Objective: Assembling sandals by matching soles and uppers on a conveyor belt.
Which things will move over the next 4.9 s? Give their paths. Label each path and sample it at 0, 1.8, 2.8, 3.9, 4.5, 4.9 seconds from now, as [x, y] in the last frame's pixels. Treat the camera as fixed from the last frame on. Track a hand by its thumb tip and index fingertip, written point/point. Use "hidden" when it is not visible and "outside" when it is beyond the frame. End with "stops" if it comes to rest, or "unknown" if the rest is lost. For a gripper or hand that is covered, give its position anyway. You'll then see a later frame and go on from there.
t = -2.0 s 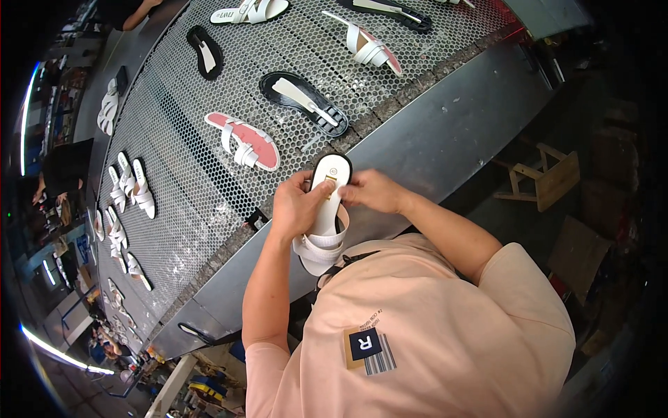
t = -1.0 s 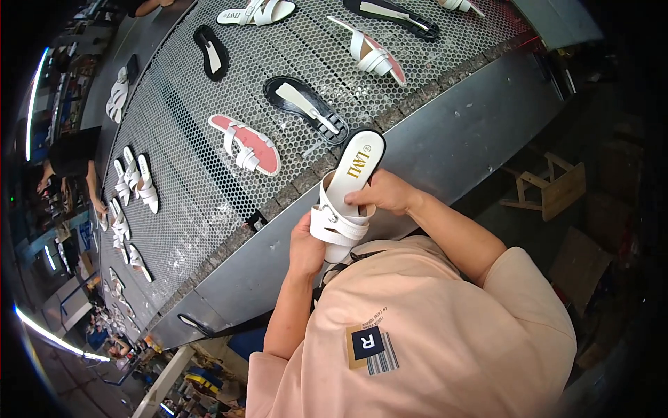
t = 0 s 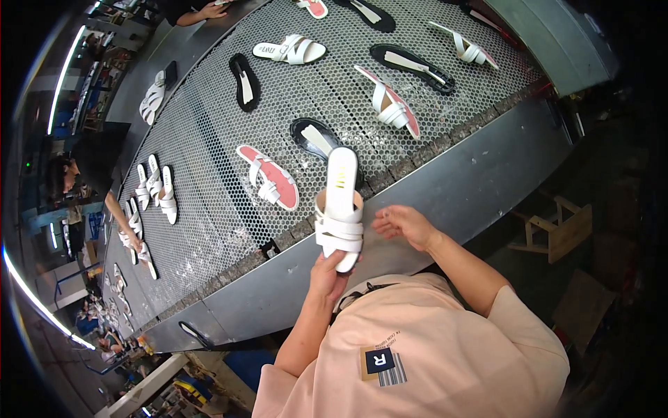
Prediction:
white sandal with black sole: [340, 209] [194, 114] stops
white strappy sandal upper: [268, 178] [406, 220] [419, 201] [412, 202] [417, 201] [426, 200]
black sole with white strip: [318, 144] [381, 221] [390, 202] [411, 195] [416, 197] [424, 197]
left hand: [340, 247]/[342, 236] [338, 216]/[332, 211] [351, 180]/[356, 170] [386, 184]/[377, 168] [395, 185]/[388, 175] [402, 180]/[398, 180]
right hand: [386, 208]/[377, 218] [432, 221]/[420, 207] [429, 215]/[423, 214] [420, 219]/[413, 219] [427, 214]/[420, 214] [434, 209]/[429, 212]

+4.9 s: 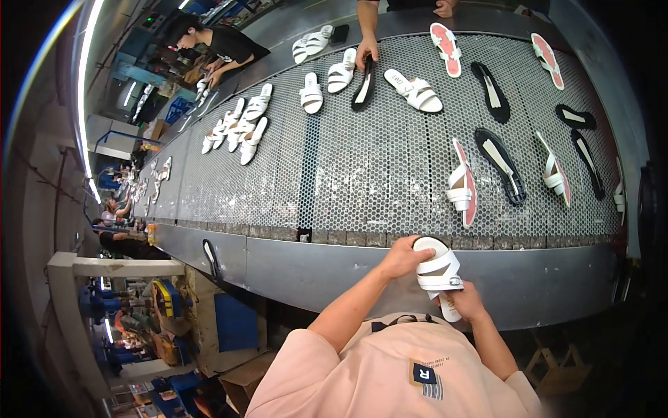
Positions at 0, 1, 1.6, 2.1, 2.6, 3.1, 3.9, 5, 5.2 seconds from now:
white strappy sandal upper: [438, 275] [434, 288] [443, 292] [449, 285] [449, 283] [455, 284] [483, 295] [510, 295] [504, 298]
black sole with white strip: [436, 272] [441, 277] [451, 282] [457, 277] [454, 280] [460, 279] [487, 299] [509, 297] [505, 298]
left hand: [433, 249]/[432, 247] [421, 255]/[419, 260] [433, 268]/[431, 268] [430, 264]/[428, 263] [473, 297]/[481, 274] [477, 304]/[490, 286] [486, 310]/[500, 286] [511, 310]/[525, 280] [523, 293]/[523, 269]
right hand: [444, 287]/[440, 287] [446, 298]/[445, 294] [453, 303]/[451, 297] [471, 297]/[474, 294] [479, 292]/[483, 293] [485, 301]/[490, 291] [496, 316]/[500, 283] [520, 294]/[518, 278] [532, 290]/[530, 270]

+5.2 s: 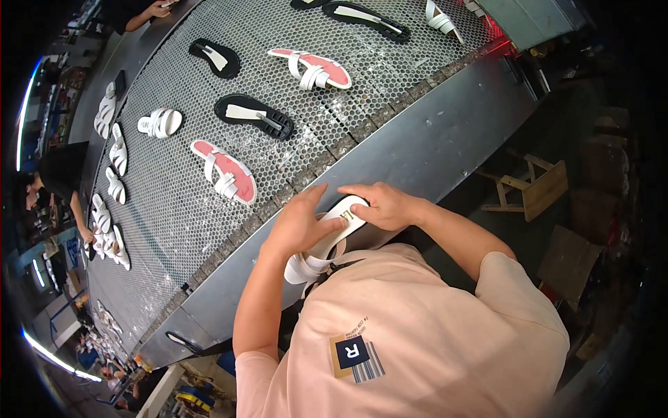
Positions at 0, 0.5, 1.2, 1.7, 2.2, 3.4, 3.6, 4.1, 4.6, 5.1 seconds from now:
white strappy sandal upper: [326, 238] [331, 218] [328, 207] [345, 191] [356, 182] [332, 117] [298, 41] [272, 4] stops
black sole with white strip: [327, 238] [333, 218] [330, 207] [346, 191] [358, 182] [333, 119] [299, 44] [273, 6] stops
white strappy sandal upper: [223, 171] [223, 171] [223, 171] [223, 171] [223, 171] [223, 171] [223, 171] [233, 178] [355, 168] [419, 158]
left hand: [344, 220]/[332, 195] [342, 189]/[333, 180] [330, 190]/[325, 190] [319, 209]/[312, 186] [348, 205]/[335, 183] [333, 186]/[316, 183] [265, 199]/[246, 210] [242, 204]/[243, 201] [283, 174]/[298, 180] [235, 113]/[209, 122]
right hand: [354, 208]/[342, 189] [347, 168]/[342, 167] [333, 212]/[328, 210] [348, 193]/[339, 188] [359, 182]/[345, 169] [368, 154]/[356, 152] [330, 67]/[319, 67] [333, 84]/[328, 51] [391, 162]/[369, 150] [436, 174]/[430, 179]

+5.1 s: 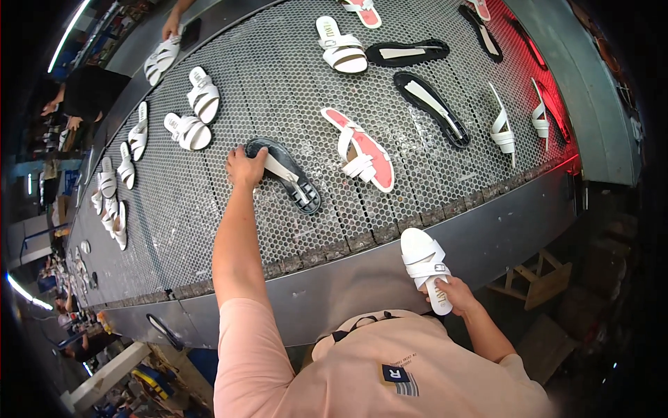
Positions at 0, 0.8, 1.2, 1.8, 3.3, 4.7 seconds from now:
white strappy sandal upper: [426, 270] [439, 256] [404, 264] [405, 266] [423, 275] [431, 250]
black sole with white strip: [283, 173] [360, 248] [382, 262] [398, 262] [424, 261] [432, 246]
left hand: [267, 152]/[237, 149] [292, 215]/[307, 200] [358, 235]/[362, 217] [379, 237]/[374, 219] [394, 253]/[388, 244] [375, 260]/[368, 258]
right hand: [435, 282]/[428, 283] [442, 270]/[437, 265] [411, 275]/[403, 273] [408, 277]/[401, 276] [424, 277]/[421, 273] [455, 251]/[453, 256]

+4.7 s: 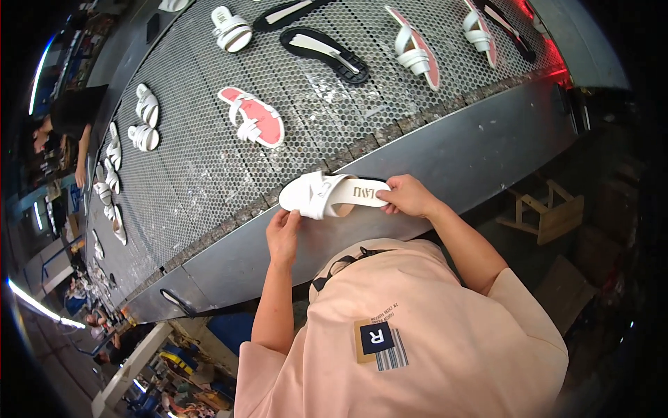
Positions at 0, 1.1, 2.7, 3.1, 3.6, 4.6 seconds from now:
white strappy sandal upper: [334, 194] [378, 185] [424, 191] [433, 172] [437, 166] [455, 143]
black sole with white strip: [339, 190] [396, 181] [425, 190] [435, 173] [439, 166] [457, 144]
left hand: [293, 209]/[292, 209] [380, 207]/[386, 172] [420, 191]/[417, 155] [428, 159]/[414, 157] [420, 168]/[408, 165] [424, 181]/[413, 160]
right hand: [377, 193]/[382, 199] [399, 203]/[394, 168] [431, 175]/[420, 158] [438, 135]/[428, 127] [436, 130]/[424, 129] [437, 153]/[425, 148]

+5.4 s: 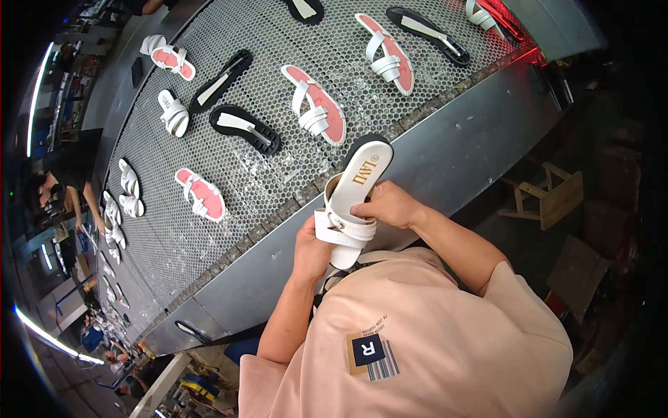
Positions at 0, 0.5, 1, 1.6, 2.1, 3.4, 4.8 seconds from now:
white strappy sandal upper: [352, 205] [332, 168] [296, 34] [272, 8] stops
black sole with white strip: [354, 205] [333, 170] [297, 36] [273, 10] stops
white strappy sandal upper: [200, 194] [200, 194] [200, 194] [199, 197] [320, 213] [437, 174] [392, 165]
black sole with white strip: [245, 129] [245, 129] [245, 129] [245, 129] [245, 129] [276, 174] [384, 165]
left hand: [343, 227]/[339, 212] [341, 207]/[339, 194] [267, 220]/[259, 220] [213, 217]/[214, 217] [285, 218]/[298, 218] [211, 181]/[223, 163] [359, 148]/[354, 135]
right hand: [353, 212]/[343, 196] [355, 218]/[347, 213] [316, 66]/[312, 61] [390, 139]/[393, 112] [367, 207]/[338, 191] [445, 187]/[441, 190] [408, 187]/[401, 184]

